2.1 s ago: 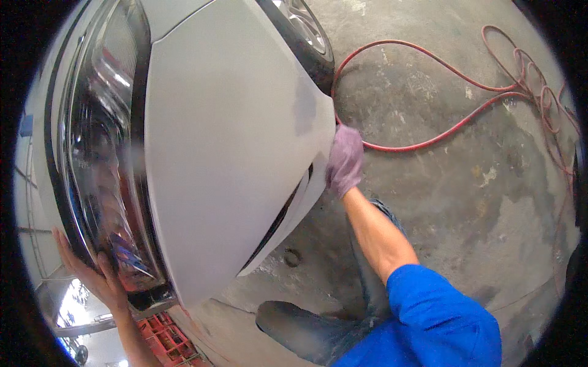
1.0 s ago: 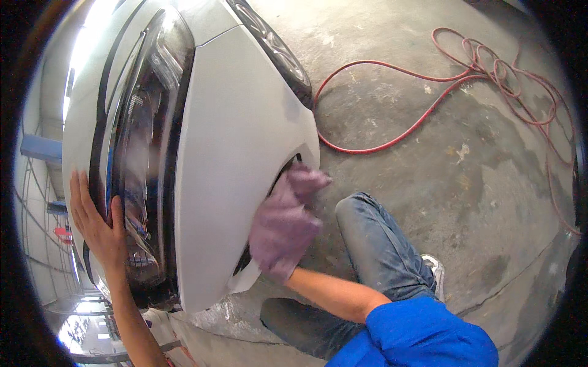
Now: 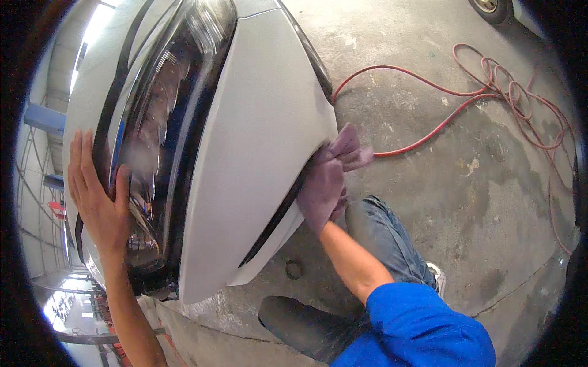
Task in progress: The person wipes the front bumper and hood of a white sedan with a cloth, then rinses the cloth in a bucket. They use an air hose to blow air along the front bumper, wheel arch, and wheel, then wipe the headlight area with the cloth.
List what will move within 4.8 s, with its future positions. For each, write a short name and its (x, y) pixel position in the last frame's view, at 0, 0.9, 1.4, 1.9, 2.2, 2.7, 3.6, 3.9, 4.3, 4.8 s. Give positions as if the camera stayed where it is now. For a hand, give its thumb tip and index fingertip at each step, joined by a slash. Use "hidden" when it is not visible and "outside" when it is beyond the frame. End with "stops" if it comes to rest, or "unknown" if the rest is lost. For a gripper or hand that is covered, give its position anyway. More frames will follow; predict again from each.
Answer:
mauve cleaning cloth: (329, 179) (319, 197) (346, 128) (326, 214) (303, 277) (325, 272) (324, 160) (234, 285) (207, 288) (288, 55)
left hand: (116, 164)/(88, 130) (109, 161)/(84, 130) (102, 169)/(78, 136) (116, 151)/(91, 119) (118, 152)/(87, 127) (330, 286)/(295, 266) (314, 275)/(300, 263) (310, 315)/(304, 307) outside outside
right hand: (316, 165)/(319, 163) (318, 180)/(322, 172) (330, 105)/(329, 92) (333, 201)/(335, 204) (293, 268)/(292, 262) (298, 281)/(294, 269) (310, 136)/(306, 140) (228, 272)/(229, 273) (207, 267)/(206, 271) (270, 56)/(296, 68)

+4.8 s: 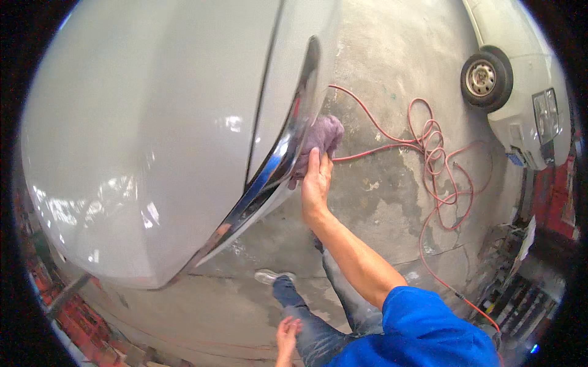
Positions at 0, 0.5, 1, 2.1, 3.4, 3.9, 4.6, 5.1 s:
mauve cleaning cloth: (319, 142) (322, 120) (257, 132) (65, 240) (62, 227) (48, 209) (71, 209) (50, 230)
left hand: (294, 323)/(291, 317) (289, 327)/(287, 322) (304, 337)/(303, 331) (259, 345)/(261, 342) (170, 338)/(173, 336) (151, 323)/(152, 321) (110, 312)/(112, 310) (85, 301)/(87, 299)
right hand: (313, 150)/(315, 145) (320, 108)/(316, 111) (279, 189)/(276, 164) (79, 248)/(73, 244) (74, 241)/(67, 233) (57, 220)/(52, 213) (74, 222)/(74, 215) (99, 234)/(104, 230)

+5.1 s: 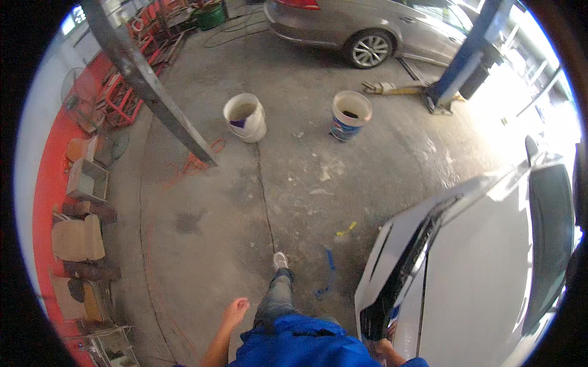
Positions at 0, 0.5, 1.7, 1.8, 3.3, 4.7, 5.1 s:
mauve cleaning cloth: (353, 245) (301, 163) (250, 121) (251, 123) (238, 124) (231, 88) (225, 93)
left hand: (248, 304)/(245, 299) (257, 166)/(259, 169) (235, 121)/(235, 123) (235, 121)/(235, 124) (239, 124)/(241, 127) (222, 96)/(237, 98) (226, 91)/(230, 92)
right hand: (374, 343)/(376, 343) (317, 159)/(309, 159) (252, 127)/(251, 125) (252, 128)/(252, 127) (235, 112)/(239, 117) (227, 81)/(229, 77) (225, 70)/(224, 68)

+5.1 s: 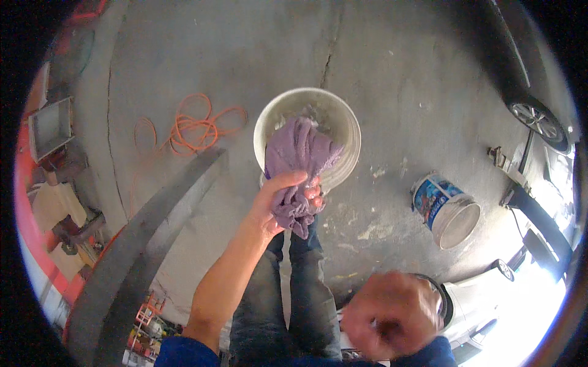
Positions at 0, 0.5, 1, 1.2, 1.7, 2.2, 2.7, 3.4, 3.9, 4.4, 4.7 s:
mauve cleaning cloth: (298, 170) (317, 184) (336, 159) (343, 134) (344, 152) (299, 148) (296, 148) (326, 161) (282, 172) (280, 166) (293, 172)
left hand: (302, 171)/(316, 173) (310, 197)/(323, 205) (345, 178)/(337, 171) (331, 160)/(326, 151) (334, 170)/(341, 138) (287, 161)/(297, 142) (277, 158)/(289, 114) (330, 175)/(349, 189) (317, 172)/(339, 190) (281, 155)/(276, 156) (284, 147)/(280, 142)
right hand: (339, 322)/(344, 322) (354, 314)/(386, 243) (330, 142)/(338, 127) (333, 132)/(344, 121) (356, 157)/(368, 131) (309, 164)/(312, 139) (299, 144)/(283, 158) (365, 116)/(322, 92) (252, 119)/(251, 93) (291, 137)/(299, 130) (284, 133)/(299, 120)

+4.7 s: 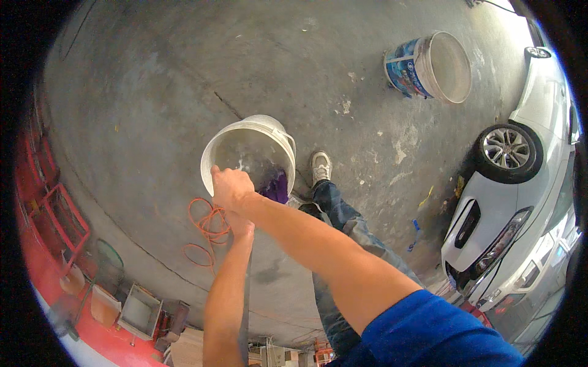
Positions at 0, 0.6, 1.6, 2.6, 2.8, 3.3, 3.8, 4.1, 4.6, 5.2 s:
mauve cleaning cloth: (236, 215) (202, 239) (215, 175) (443, 325) (423, 334) (427, 360) (427, 363) (424, 359) (459, 335) (489, 298)
left hand: (239, 195)/(238, 192) (207, 268)/(237, 240) (227, 195)/(213, 183) (443, 269)/(444, 261) (443, 306)/(444, 302) (433, 346)/(440, 344) (435, 359)/(430, 353) (434, 360)/(431, 356) (464, 341)/(465, 338) (476, 310)/(475, 309)
right hand: (220, 196)/(220, 178) (194, 219)/(166, 215) (215, 162)/(248, 150) (449, 342)/(449, 336) (435, 342)/(429, 342) outside outside outside (434, 352)/(433, 351) (420, 335)/(417, 336)

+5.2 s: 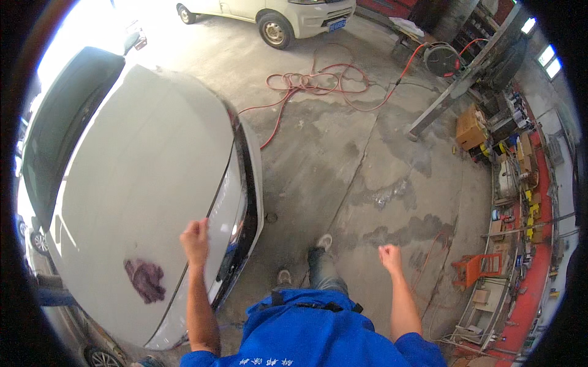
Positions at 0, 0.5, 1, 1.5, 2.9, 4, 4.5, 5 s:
red air hose: (308, 84) (308, 84) (308, 84) (308, 84) (308, 84) (308, 84) (346, 82) (340, 38)
black air blow gun: hidden hidden hidden (417, 21) (429, 45) (427, 44) (412, 40) (397, 36)
left hand: (201, 221)/(201, 232) (274, 128)/(270, 126) (285, 98)/(279, 98) (325, 50)/(322, 50) (380, 38)/(378, 39) (380, 61)/(379, 64) (352, 71)/(351, 74) (366, 42)/(367, 46)
right hand: (376, 249)/(378, 255) (409, 196)/(408, 205) (399, 116)/(398, 118) (395, 72)/(395, 73) (426, 62)/(429, 64) (431, 46)/(433, 46) (423, 45)/(425, 44) (404, 38)/(406, 38)

